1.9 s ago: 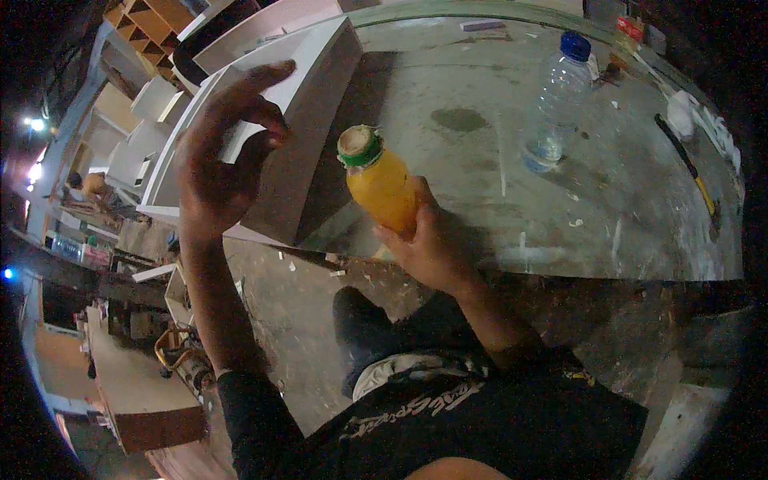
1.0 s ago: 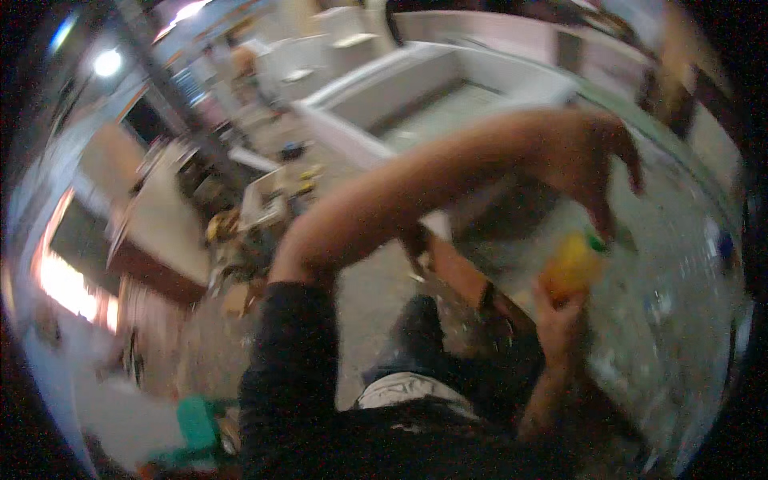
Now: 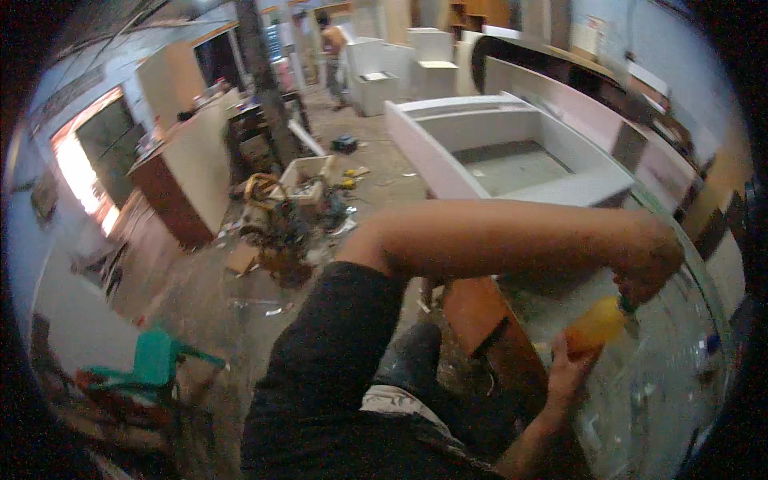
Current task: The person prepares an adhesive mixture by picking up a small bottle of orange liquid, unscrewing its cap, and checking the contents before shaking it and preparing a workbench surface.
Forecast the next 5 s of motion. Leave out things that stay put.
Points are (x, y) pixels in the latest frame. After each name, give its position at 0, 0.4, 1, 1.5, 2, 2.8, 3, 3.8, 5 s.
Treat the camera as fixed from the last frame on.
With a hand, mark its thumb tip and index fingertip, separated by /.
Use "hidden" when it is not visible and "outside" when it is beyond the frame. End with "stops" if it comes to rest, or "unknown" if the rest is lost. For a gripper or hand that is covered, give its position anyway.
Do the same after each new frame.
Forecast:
small bottle of orange liquid with green cap: (598, 326) (573, 308) stops
left hand: (624, 295)/(629, 283) (617, 279)/(643, 245) (605, 271)/(636, 267) (611, 258)/(650, 253) (615, 243)/(636, 230) (615, 265)/(639, 255) (612, 224)/(631, 218) (621, 285)/(643, 263) (611, 276)/(643, 260)
right hand: (565, 339)/(594, 334) (544, 325)/(576, 311) (547, 322)/(576, 311) stops

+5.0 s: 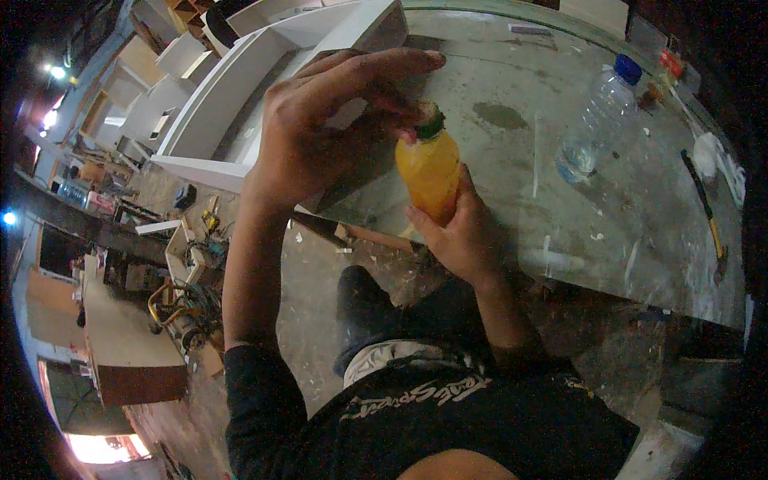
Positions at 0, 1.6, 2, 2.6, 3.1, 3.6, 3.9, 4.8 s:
small bottle of orange liquid with green cap: (428, 168) (462, 181) (469, 183) (469, 230) (451, 239) (444, 250) (438, 252) (437, 255)
left hand: (401, 122)/(425, 65) (448, 148)/(465, 71) (450, 148)/(465, 73) (435, 175)/(480, 82) (380, 146)/(304, 96) (427, 249)/(323, 118) (424, 246)/(346, 155) (417, 246)/(356, 142)
right hand: (413, 209)/(438, 167) (444, 230)/(454, 185) (455, 235)/(463, 184) (473, 291)/(429, 241) (456, 295)/(425, 244) (450, 305)/(415, 248) (448, 308)/(409, 248) (450, 313)/(408, 255)

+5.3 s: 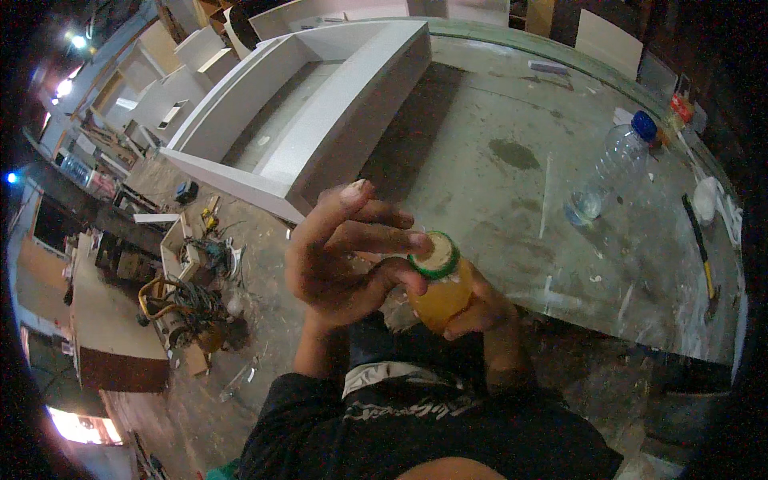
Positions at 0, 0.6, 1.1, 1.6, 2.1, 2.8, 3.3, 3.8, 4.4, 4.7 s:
small bottle of orange liquid with green cap: (439, 288) (440, 295) (439, 306) (438, 306) (437, 305) (430, 318) (432, 306) (436, 310) (426, 307) (415, 302)
left hand: (430, 279)/(348, 184) (424, 296)/(361, 159) (416, 285)/(352, 182) (367, 279)/(301, 212) (380, 319)/(376, 283) (391, 333)/(417, 310) (337, 294)/(329, 268) (386, 285)/(367, 241) (367, 313)/(378, 299) (343, 305)/(371, 252)
right hand: (443, 339)/(418, 280) (446, 340)/(416, 270) (451, 349)/(421, 274) (445, 349)/(426, 268) (440, 344)/(418, 272) (439, 354)/(410, 281) (447, 355)/(416, 275) (449, 351)/(427, 277) (435, 339)/(416, 282) (424, 336)/(410, 281)

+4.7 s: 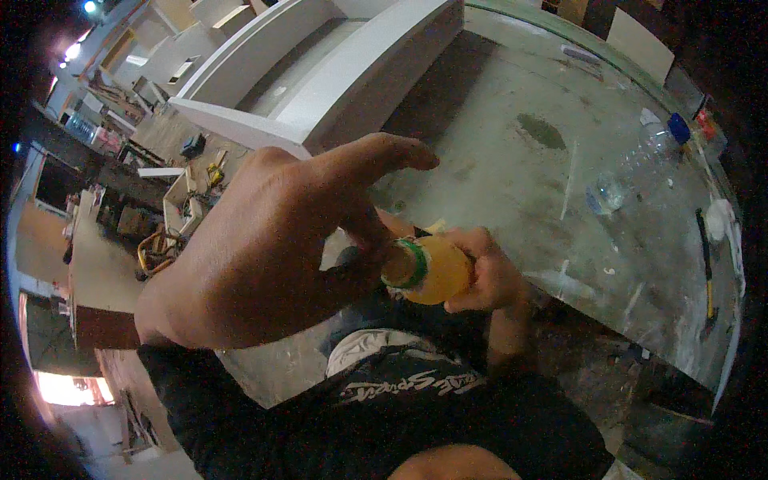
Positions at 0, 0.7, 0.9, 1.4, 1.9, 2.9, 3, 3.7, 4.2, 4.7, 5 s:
small bottle of orange liquid with green cap: (432, 269) (443, 256) (444, 258) (447, 263) (468, 282) (464, 277) (473, 285) (474, 328) (458, 298) stops
left hand: (367, 261)/(406, 204) (346, 234)/(341, 177) (386, 243)/(378, 171) (403, 235)/(450, 196) (437, 219)/(514, 148) (427, 232)/(388, 134) (466, 244)/(487, 164) (481, 344)/(479, 315) (445, 278)/(468, 224) (343, 208)/(312, 117) (425, 277)/(434, 234)
right hand: (438, 305)/(429, 246) (444, 296)/(441, 243) (448, 305)/(432, 244) (450, 315)/(434, 250) (491, 338)/(437, 265) (483, 336)/(436, 263) (486, 338)/(437, 268) (440, 363)/(406, 292) (436, 364)/(402, 292) (438, 360)/(406, 287) (439, 358)/(410, 285)

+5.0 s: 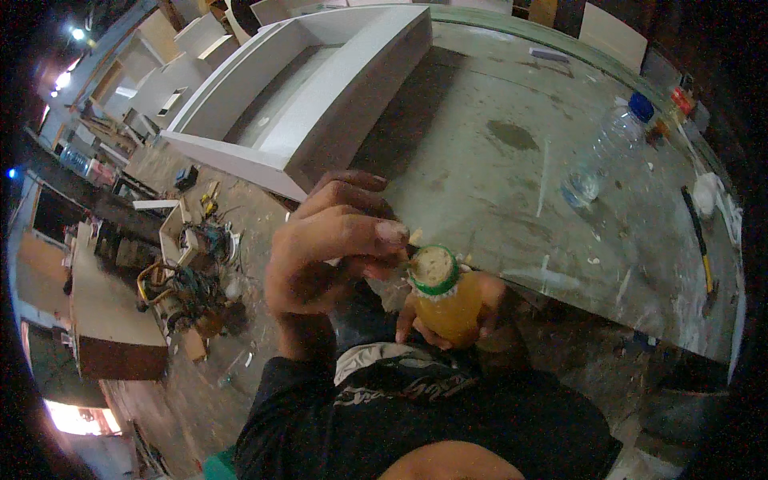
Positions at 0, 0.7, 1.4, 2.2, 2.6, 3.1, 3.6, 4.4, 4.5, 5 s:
small bottle of orange liquid with green cap: (444, 300) (444, 305) (438, 297) (378, 307) (401, 316) (397, 330) (378, 323) (394, 289) (394, 290) (402, 314)
left hand: (392, 276)/(391, 234) (407, 283)/(419, 249) (304, 233)/(280, 210) (416, 325)/(384, 249) (419, 334)/(415, 295) (408, 349)/(420, 303) (399, 358)/(410, 292) (405, 322)/(416, 269) (401, 323)/(411, 278) (399, 343)/(412, 312)
right hand: (429, 361)/(394, 293) (427, 362)/(391, 295) (428, 358)/(385, 292) (410, 344)/(382, 245) (377, 335)/(366, 224) (413, 334)/(383, 221) (455, 297)/(469, 184) (416, 282)/(412, 253) (420, 276)/(417, 241) (413, 315)/(393, 261)

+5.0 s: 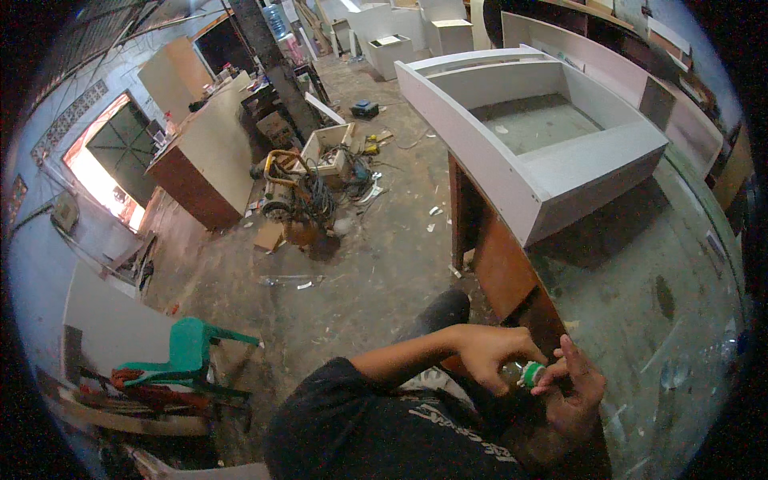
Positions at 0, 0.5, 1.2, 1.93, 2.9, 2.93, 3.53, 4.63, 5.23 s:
small bottle of orange liquid with green cap: (520, 374) (520, 365) (505, 360) (509, 364) (512, 362) (512, 362) (514, 361) (524, 342) (527, 364)
left hand: (500, 395)/(526, 378) (501, 392)/(532, 375) (493, 389)/(523, 371) (497, 388)/(528, 370) (500, 384)/(529, 367) (499, 384)/(528, 367) (505, 388)/(527, 377) (536, 363)/(550, 333) (536, 387)/(553, 352)
right hand: (535, 383)/(563, 335) (569, 377)/(576, 348) (531, 390)/(537, 363) (531, 382)/(548, 366) (536, 379)/(549, 365) (535, 379)/(549, 366) (564, 382)/(572, 367) (533, 355)/(544, 338) (550, 383)/(571, 369)

